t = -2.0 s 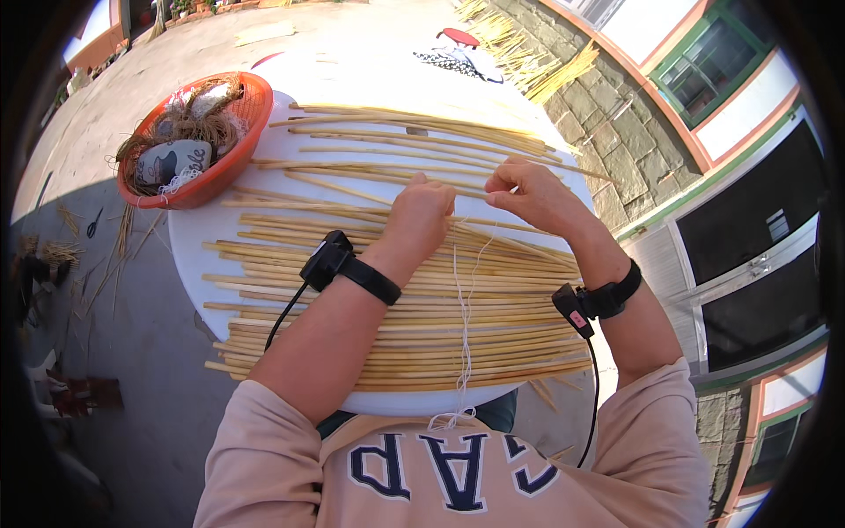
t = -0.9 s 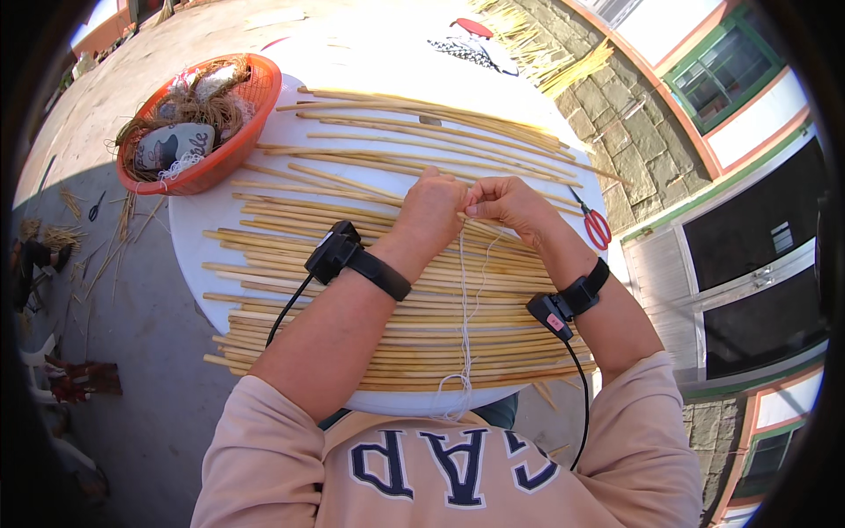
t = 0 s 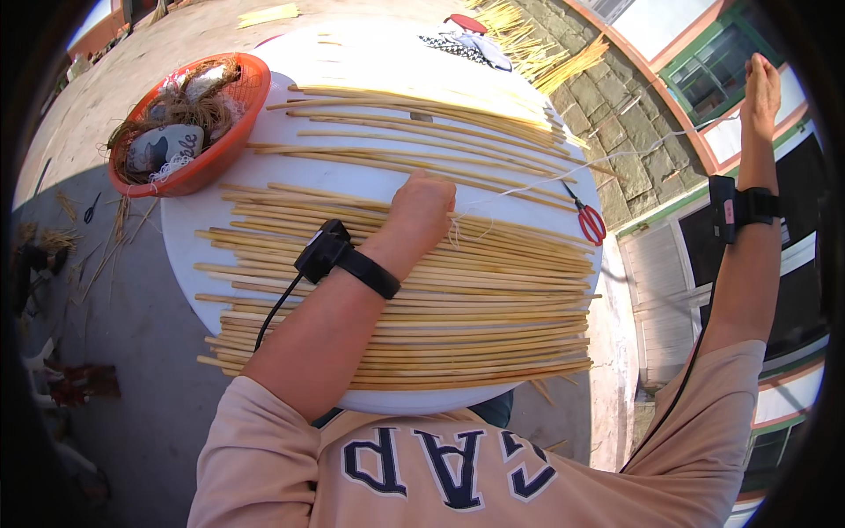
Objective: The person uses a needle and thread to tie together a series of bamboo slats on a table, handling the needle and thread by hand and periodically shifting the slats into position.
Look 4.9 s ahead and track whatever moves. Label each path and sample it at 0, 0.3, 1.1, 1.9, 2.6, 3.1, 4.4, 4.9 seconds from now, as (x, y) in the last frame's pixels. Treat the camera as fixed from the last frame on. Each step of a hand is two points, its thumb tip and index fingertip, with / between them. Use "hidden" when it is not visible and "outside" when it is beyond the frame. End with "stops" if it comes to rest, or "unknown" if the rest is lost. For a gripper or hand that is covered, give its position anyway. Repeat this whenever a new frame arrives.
needle with white thread: (594, 161) (468, 225) (571, 122) (567, 123) (571, 137) (560, 149) (620, 218) (622, 237)
bamboo slat: hidden hidden hidden hidden hidden (426, 164) (467, 178) (447, 181)
bamboo slat: hidden hidden hidden hidden hidden hidden (466, 165) (419, 178)
left hand: (438, 215)/(445, 210) (440, 216)/(447, 208) (441, 219)/(442, 209) (446, 201)/(450, 192) (442, 203)/(456, 188) (433, 206)/(451, 175) (417, 163)/(425, 154) (435, 207)/(439, 198)
right hand: (732, 48)/(728, 53) (469, 208)/(464, 195) (660, 57)/(666, 61) (646, 52)/(652, 55) (636, 101)/(645, 104) (646, 127)/(652, 130) (647, 210)/(651, 214) (659, 205)/(659, 210)

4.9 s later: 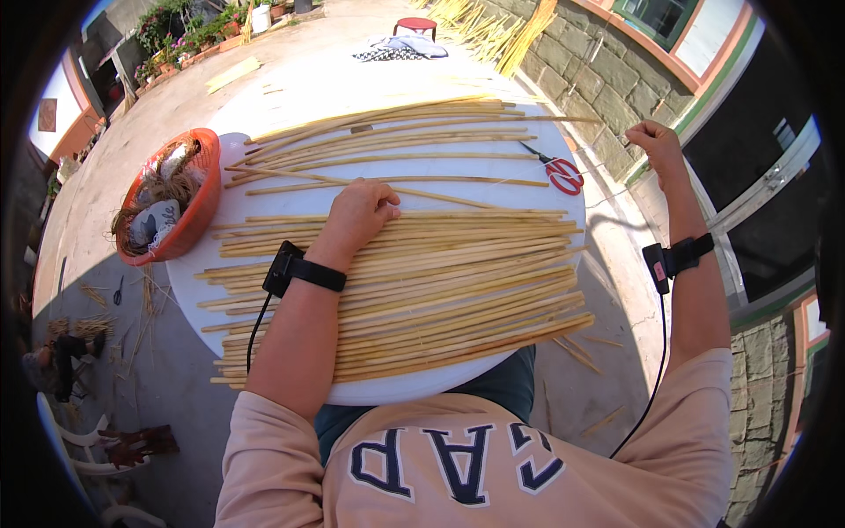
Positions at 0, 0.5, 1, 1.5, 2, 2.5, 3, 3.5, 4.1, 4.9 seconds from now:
needle with white thread: (601, 178) (608, 194) (600, 205) (607, 211) (614, 210) (599, 194) (435, 279) (442, 285) stops
bamboo slat: (396, 180) (392, 172) (395, 184) (394, 199) (403, 200) (398, 206) (391, 206) stops
bamboo slat: (370, 185) (396, 174) (389, 190) (384, 169) stops
left hand: (391, 206)/(393, 197) (392, 209)/(407, 169) (372, 190)/(376, 177) (380, 202)/(384, 193) (396, 205)/(394, 202) (397, 206)/(397, 204) (401, 207)/(400, 202) (402, 210)/(399, 205) unknown
right hand: (628, 132)/(630, 138) (628, 149)/(632, 155) (615, 186)/(619, 190) (633, 200)/(633, 202) (680, 107)/(679, 103) (797, 214)/(775, 126) (440, 197)/(426, 193) (424, 214)/(426, 221) (416, 222)/(418, 231) (417, 221)/(419, 230)

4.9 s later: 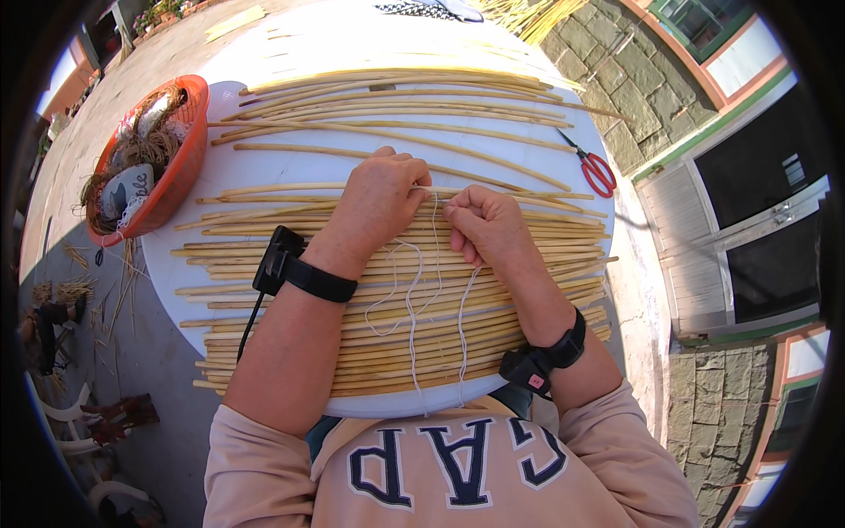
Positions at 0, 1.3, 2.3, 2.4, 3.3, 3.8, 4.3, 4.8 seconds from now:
needle with white thread: (463, 288) (444, 284) (417, 283) stops

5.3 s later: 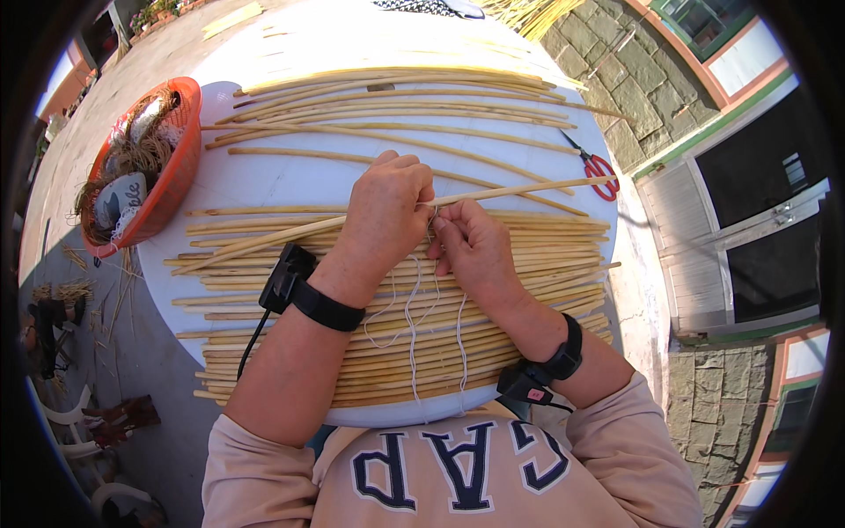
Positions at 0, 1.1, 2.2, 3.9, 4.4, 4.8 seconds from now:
right hand: (437, 222)/(435, 224) (433, 235)/(437, 236) (435, 229)/(436, 231) (441, 240)/(442, 240) stops

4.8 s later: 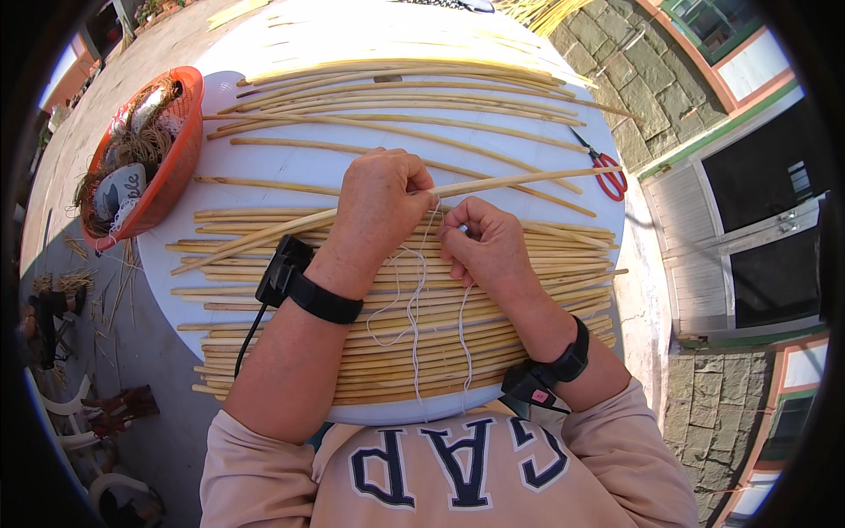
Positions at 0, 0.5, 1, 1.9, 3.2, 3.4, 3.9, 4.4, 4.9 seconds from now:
right hand: (443, 234)/(445, 233) (444, 235)/(445, 234) (439, 231)/(443, 231) (440, 231)/(441, 228) (443, 213)/(444, 216) (442, 212)/(443, 216) (444, 220)/(449, 218) (445, 228)/(448, 224) (444, 228)/(445, 223)

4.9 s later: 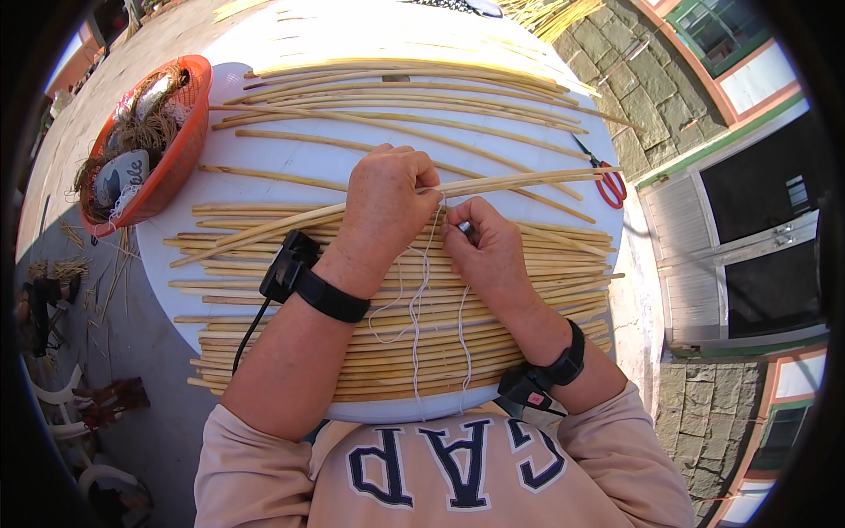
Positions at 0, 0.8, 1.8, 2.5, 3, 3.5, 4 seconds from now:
needle with white thread: (422, 288) (423, 287) (446, 268) (441, 247) (512, 142) (565, 131) (561, 199)
left hand: (433, 189)/(426, 181) (437, 192)/(428, 186) (443, 191)/(438, 186) (442, 193)/(440, 188) (444, 174)/(443, 174) (436, 185)/(431, 180) (432, 187)/(425, 178)
right hand: (448, 229)/(449, 224) (447, 223)/(449, 222) (505, 201)/(512, 192) (495, 88)/(490, 96) (649, 22)/(649, 29) unknown

